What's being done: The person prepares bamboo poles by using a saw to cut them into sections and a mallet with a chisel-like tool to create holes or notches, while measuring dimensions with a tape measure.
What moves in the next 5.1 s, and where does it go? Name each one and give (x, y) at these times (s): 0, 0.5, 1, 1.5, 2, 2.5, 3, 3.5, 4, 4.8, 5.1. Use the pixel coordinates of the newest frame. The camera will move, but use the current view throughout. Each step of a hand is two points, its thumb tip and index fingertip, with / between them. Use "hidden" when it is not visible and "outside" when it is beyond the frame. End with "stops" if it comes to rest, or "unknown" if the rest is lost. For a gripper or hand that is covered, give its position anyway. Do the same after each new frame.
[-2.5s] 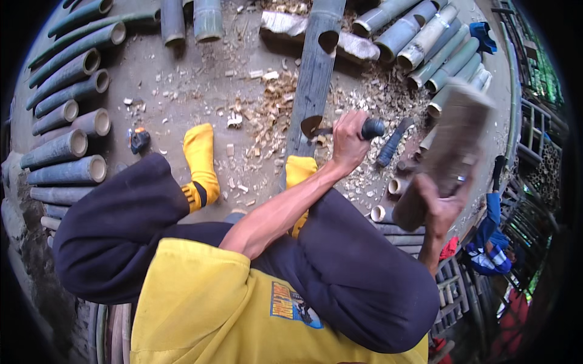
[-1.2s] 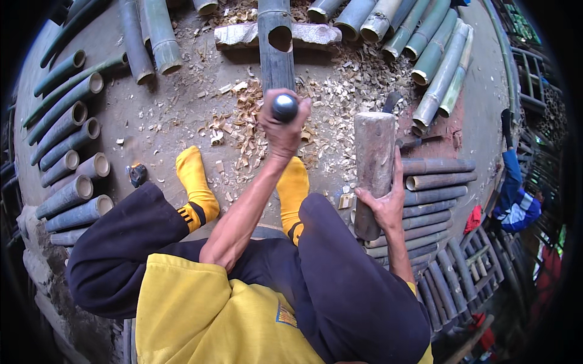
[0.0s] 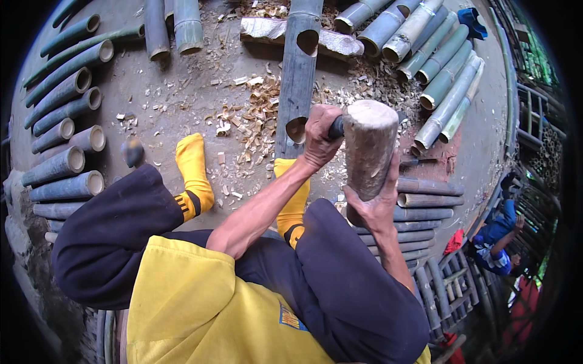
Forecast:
wooden log mallet: (369, 155) (341, 162) (321, 167) stops
dark-handled chisel: (332, 129) (358, 174) (395, 187) (413, 204) stops
thick gray bamboo with two holes: (302, 59) (302, 59) (302, 59) (302, 59) (301, 15) outside (322, 147) (174, 37) (268, 97) (194, 36) (211, 11)
left hand: (346, 127)/(343, 114) (354, 202)/(374, 196) (293, 129)/(320, 118) (141, 79)/(151, 59) (305, 87)/(289, 73) (358, 49)/(390, 44) (224, 98)/(265, 85) (199, 81)/(192, 19) (193, 101)/(218, 80) (177, 2)/(188, 4) (180, 43)/(180, 29)
right hand: (348, 190)/(396, 149) (336, 209)/(358, 189) (391, 178)/(390, 182) (400, 206)/(411, 208) (347, 191)/(357, 181) (431, 164)/(418, 142) (500, 259)/(526, 224) (343, 118)/(332, 117) (470, 110)/(463, 103) (236, 169)/(255, 117) (218, 80)/(219, 72)

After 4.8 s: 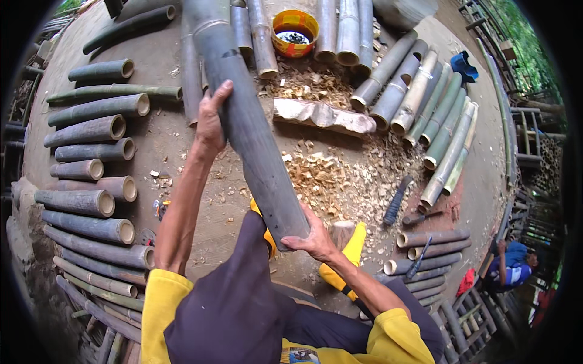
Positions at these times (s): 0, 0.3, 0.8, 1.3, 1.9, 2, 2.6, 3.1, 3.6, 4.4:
thick gray bamboo with two holes: (241, 118) (252, 95) (250, 26) stops
long green bamboo pole: (111, 91) (111, 91) (111, 91) (111, 91) (111, 91) (111, 91) (111, 91) (111, 91) (104, 96) (94, 103)
left hand: (229, 83)/(232, 82) (227, 122)/(223, 105) (233, 196)/(230, 186) (262, 230)/(263, 219) (270, 220)/(272, 209) (269, 220)/(271, 210) (273, 212)/(275, 202) (275, 207)/(277, 198) (235, 217)/(238, 206) (159, 102)/(161, 111)
right hand: (281, 241)/(291, 196) (265, 164)/(258, 151) (310, 208)/(298, 184) (365, 284)/(370, 275) (358, 83)/(365, 81) (358, 80)/(364, 78) (337, 164)/(343, 162) (366, 131)/(373, 120) (338, 298)/(342, 292) (362, 232)/(364, 226)

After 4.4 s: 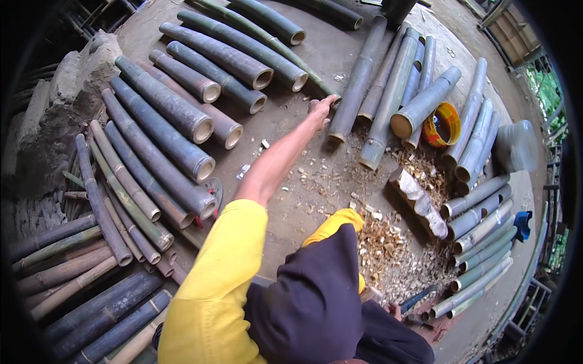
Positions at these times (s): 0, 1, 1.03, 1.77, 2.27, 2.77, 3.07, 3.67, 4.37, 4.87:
long green bamboo pole: (269, 41) (295, 109) (303, 115) (362, 172) (426, 165) (531, 155) (382, 228) (351, 194) (344, 163) (330, 177)
notched wooden support block: (419, 204) (419, 204) (419, 204) (419, 204) (419, 204) (419, 204) (419, 204) (419, 204) (403, 211) (389, 237)
left hand: (334, 97)/(323, 102) (357, 213)/(362, 221) (362, 229)/(361, 235) (375, 157)/(373, 158) unknown
right hand: (387, 307)/(390, 303) (381, 198)/(375, 189) (372, 201)/(369, 189) (405, 330)/(417, 329) (446, 271)/(466, 259) unknown

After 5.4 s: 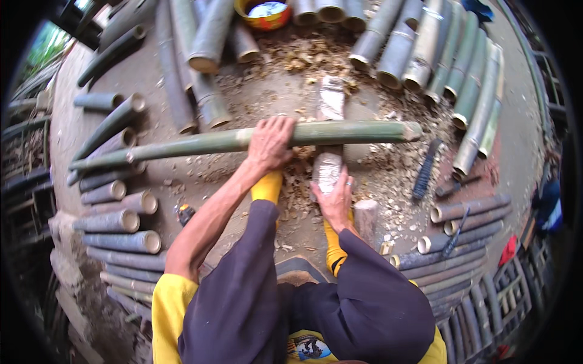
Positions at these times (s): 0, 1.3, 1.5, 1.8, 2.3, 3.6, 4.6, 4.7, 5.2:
black and orange tape measure: (186, 215) (325, 180) (325, 182) (276, 154) (254, 143) stops
knife with black wrapped handle: (425, 170) (425, 170) (425, 170) (425, 170) (426, 166) (339, 139) (346, 135) stops
left hand: (289, 146)/(292, 121) (323, 180)/(327, 158) (327, 197)/(325, 172) (272, 157)/(254, 154) (264, 143)/(248, 128) (271, 144)/(253, 133) (260, 143)/(245, 131) (261, 143)/(247, 131) (267, 144)/(250, 131)
right hand: (311, 184)/(347, 165) (324, 183)/(331, 171) (332, 184)/(335, 179) (413, 145)/(411, 141) (421, 163)/(431, 158) (332, 146)/(342, 136) (319, 142)/(326, 123) (321, 143)/(326, 124) (325, 142)/(335, 130)

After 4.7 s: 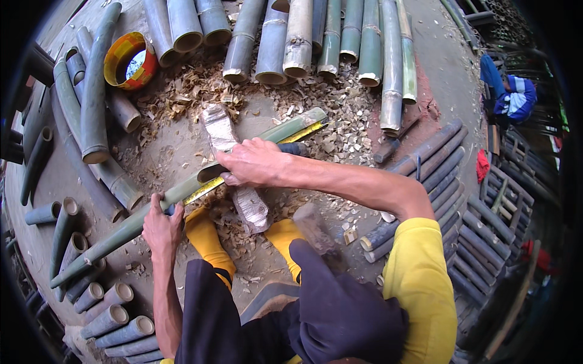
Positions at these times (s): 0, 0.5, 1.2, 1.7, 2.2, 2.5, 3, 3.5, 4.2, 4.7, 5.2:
long green bamboo pole: (187, 188) (187, 188) (187, 188) (187, 188) (187, 188) (186, 192) (195, 196) (176, 180) (208, 214) (165, 200) (122, 64)
notched wooden support block: (234, 169) (234, 169) (234, 169) (234, 169) (234, 169) (234, 169) (227, 165) (243, 158) (231, 170) stops
black and orange tape measure: (171, 210) (173, 210) (181, 203) (169, 234) (178, 259) (169, 263) (162, 263) stops
knife with black wrapped handle: (248, 160) (244, 160) (244, 104) (360, 188) (334, 176) (338, 192) stops
left hand: (178, 204)/(161, 198) (182, 203)/(164, 198) (188, 200)/(170, 196) (176, 229)/(167, 228) (182, 252)/(181, 257) (175, 260)/(170, 256) (150, 237)/(142, 219) (194, 181)/(192, 168) (164, 252)/(146, 248) (83, 299)/(80, 273) unknown
right hand: (226, 179)/(225, 157) (229, 177)/(236, 159) (227, 113)/(238, 105) (352, 175)/(364, 157) (321, 177)/(332, 152) (275, 147)/(262, 130) (247, 222)/(256, 185) (254, 218)/(269, 175) (330, 174)/(312, 156) (284, 184)/(278, 155) unknown

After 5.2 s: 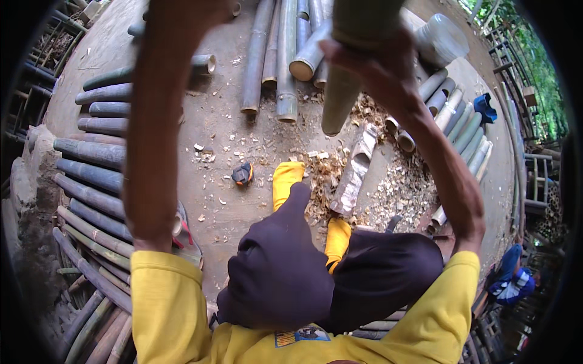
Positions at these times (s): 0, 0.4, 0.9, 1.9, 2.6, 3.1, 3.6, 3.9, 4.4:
long green bamboo pole: (355, 55) (414, 66) (385, 47) (263, 45) (493, 166) (504, 185) (503, 184) (478, 157) (457, 134)
slender purplish-gray bamboo pole: (256, 56) (249, 52) (242, 64) (251, 130) (310, 53) (422, 107) stops
gray-green bamboo section: (430, 86) (430, 86) (430, 86) (430, 86) (430, 86) (429, 100) (437, 137) (423, 157) (409, 167)
right hand: (330, 56)/(342, 30) (430, 47)/(444, 17) (401, 13)/outside outside (523, 146)/(525, 142) (492, 199)/(512, 194) (510, 184)/(512, 177) (525, 145)/(527, 144) (519, 123)/(523, 120)

